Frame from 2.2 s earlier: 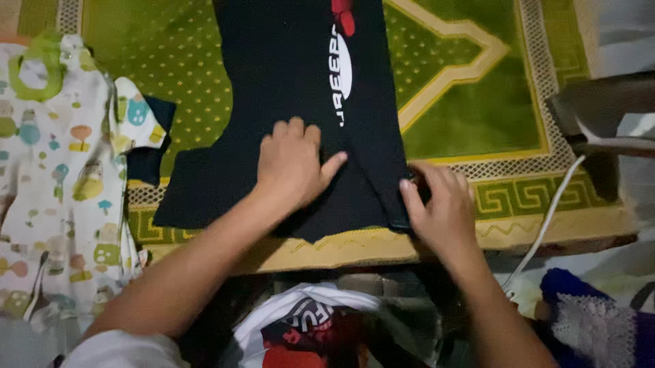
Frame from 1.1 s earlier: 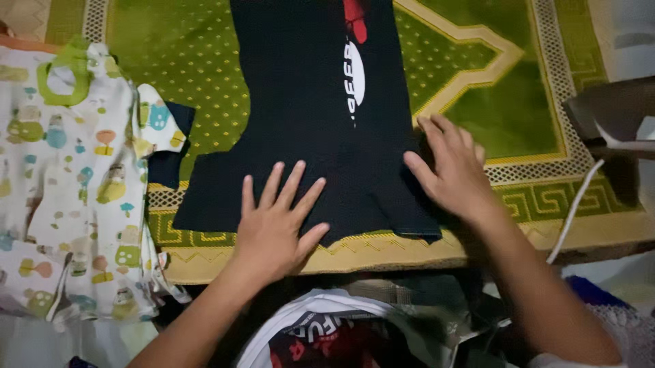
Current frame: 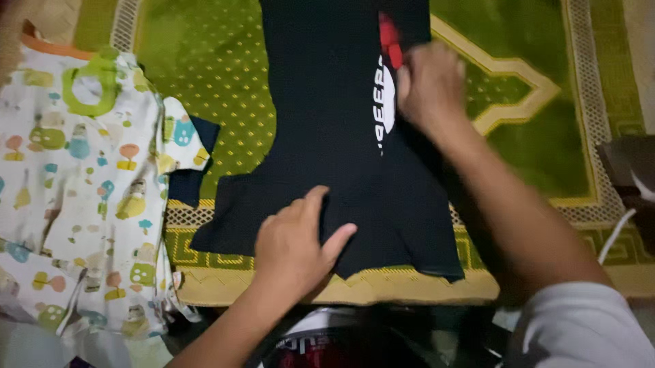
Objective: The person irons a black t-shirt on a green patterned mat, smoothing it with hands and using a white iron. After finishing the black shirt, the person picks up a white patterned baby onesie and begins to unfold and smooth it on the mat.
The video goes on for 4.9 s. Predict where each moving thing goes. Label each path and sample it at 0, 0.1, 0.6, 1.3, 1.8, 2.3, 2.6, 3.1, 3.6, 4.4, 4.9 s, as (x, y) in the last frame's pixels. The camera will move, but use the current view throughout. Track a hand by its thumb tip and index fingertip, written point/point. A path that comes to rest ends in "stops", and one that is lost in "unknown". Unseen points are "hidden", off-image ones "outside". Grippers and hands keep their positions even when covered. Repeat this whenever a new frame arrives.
black t-shirt with red and white print: (343, 128) (343, 128) (349, 121) (350, 131) (350, 131) (350, 131) (350, 131) (350, 131) (350, 131) (364, 129) (365, 128)
left hand: (346, 229)/(322, 194) (349, 225)/(335, 194) (341, 221)/(334, 206) (411, 239)/(395, 186) (419, 254)/(410, 197) (420, 258)/(411, 203) (416, 255)/(407, 204) (390, 232)/(372, 192) (382, 61)/(370, 56) outside outside
right hand: (403, 76)/(412, 60) (390, 115)/(400, 87) (382, 200)/(408, 151) (408, 219)/(415, 175) (379, 84)/(395, 45) outside outside (380, 149)/(402, 106) (358, 292)/(369, 242) (347, 273)/(350, 263) (339, 280)/(344, 270)

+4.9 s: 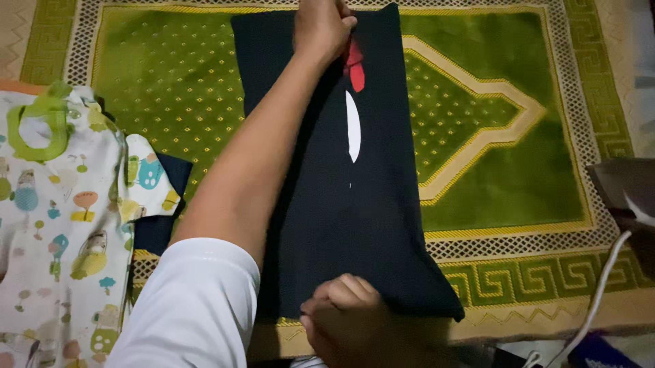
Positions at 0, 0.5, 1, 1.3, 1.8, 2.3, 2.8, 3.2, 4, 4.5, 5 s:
left hand: (353, 19)/(346, 15) (401, 112)/(408, 79) (411, 152)/(415, 109) (414, 127)/(402, 77) (392, 79)/(394, 45) (358, 58)/(355, 24) (355, 57)/(352, 26) (355, 56)/(353, 25) (323, 230)/(315, 218) (371, 270)/(358, 217) (376, 291)/(349, 225)
right hand: (304, 324)/(309, 313) (426, 258)/(429, 217) (395, 250)/(412, 198) (377, 247)/(408, 194) (391, 183)/(410, 136) (366, 79)/(387, 39) (364, 47)/(386, 7) (365, 150)/(379, 103) (373, 267)/(388, 212) (387, 269)/(405, 216) outside

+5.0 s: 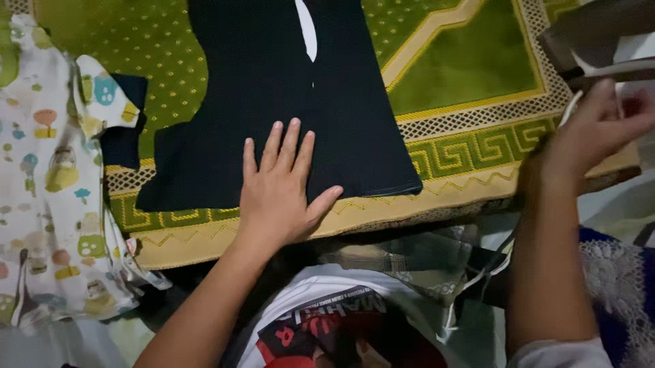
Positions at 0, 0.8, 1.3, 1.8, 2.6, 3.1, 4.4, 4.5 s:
white iron: (604, 46) outside outside (643, 35) (513, 92) (441, 56) (342, 134) (349, 138)
left hand: (338, 190)/(308, 133) (569, 90)/(568, 70) (543, 89)/(542, 81) (545, 88)/(547, 87) (392, 143)/(382, 101) (386, 149)/(374, 108) (292, 210)/(289, 200) (291, 210)/(286, 200)
right hand: (602, 90)/(641, 82) (623, 63)/(633, 72) (572, 76)/(574, 80) (547, 89)/(568, 96) (512, 64)/(511, 54) (443, 8)/outside (353, 113)/(346, 94) (363, 118)/(354, 98)

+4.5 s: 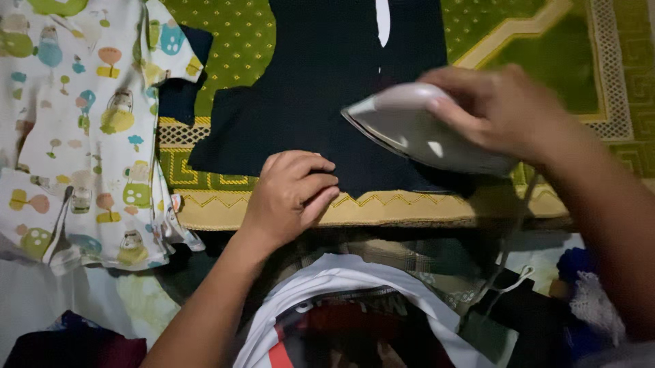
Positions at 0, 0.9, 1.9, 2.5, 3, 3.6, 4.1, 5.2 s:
white iron: (425, 128) (367, 163) (391, 152) (389, 127) (387, 122) (396, 125) (392, 133) (388, 173)
left hand: (335, 192)/(333, 181) (306, 122)/(303, 111) (302, 122)/(299, 114) (330, 166)/(297, 88) (330, 168)/(290, 87) (330, 171)/(295, 99) (293, 121)/(299, 101) (296, 126)/(296, 108)
right hand: (432, 106)/(422, 82) (377, 160)/(365, 138) (402, 139)/(414, 129) (393, 106)/(413, 97) (389, 103)/(414, 97) (400, 107)/(422, 100) (403, 119)/(418, 110) (398, 181)/(402, 161)

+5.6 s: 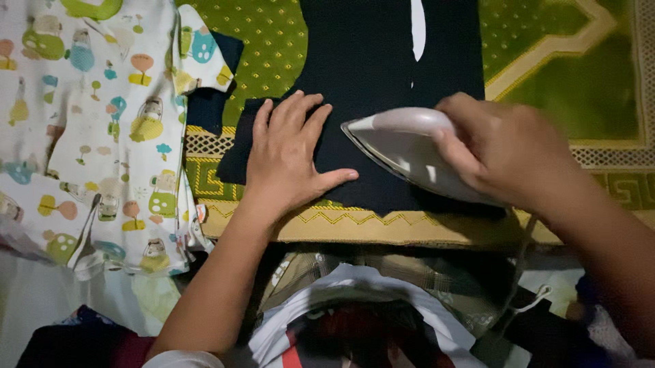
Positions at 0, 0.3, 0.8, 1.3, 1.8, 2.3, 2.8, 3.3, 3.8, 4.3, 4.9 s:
white iron: (420, 151) (440, 151) (480, 160) (478, 126) (465, 62) (481, 61) (492, 26) (472, 10) outside outside outside
left hand: (357, 181)/(324, 107) (352, 181)/(323, 109) (381, 134)/(375, 95) (403, 152)/(385, 98) (414, 156)/(405, 90) (423, 95)/(395, 73) (432, 100)/(402, 88) (431, 101)/(400, 91) (430, 86)/(402, 85) (422, 90)/(428, 38) (422, 90)/(428, 36)
right hand: (439, 134)/(447, 121) (455, 128)/(458, 113) (499, 133)/(505, 126) (501, 93)/(515, 64) (483, 20)/outside (499, 34)/outside outside outside outside outside outside

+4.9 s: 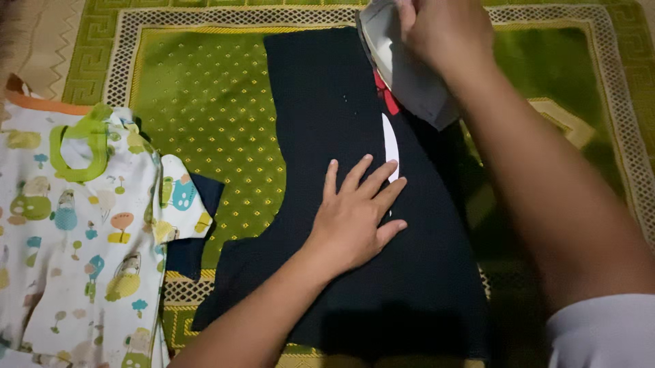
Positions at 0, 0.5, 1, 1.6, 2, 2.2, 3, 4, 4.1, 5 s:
white iron: (404, 59) hidden hidden (425, 159) (417, 101) (413, 83) (413, 58) (438, 160) (440, 162) (416, 59)
left hand: (403, 230)/(401, 181) (401, 229)/(400, 180) (402, 230)/(400, 184) (399, 233)/(395, 195) (401, 233)/(397, 194) (401, 233)/(396, 196) (393, 220)/(381, 174) (389, 219)/(339, 152) stops

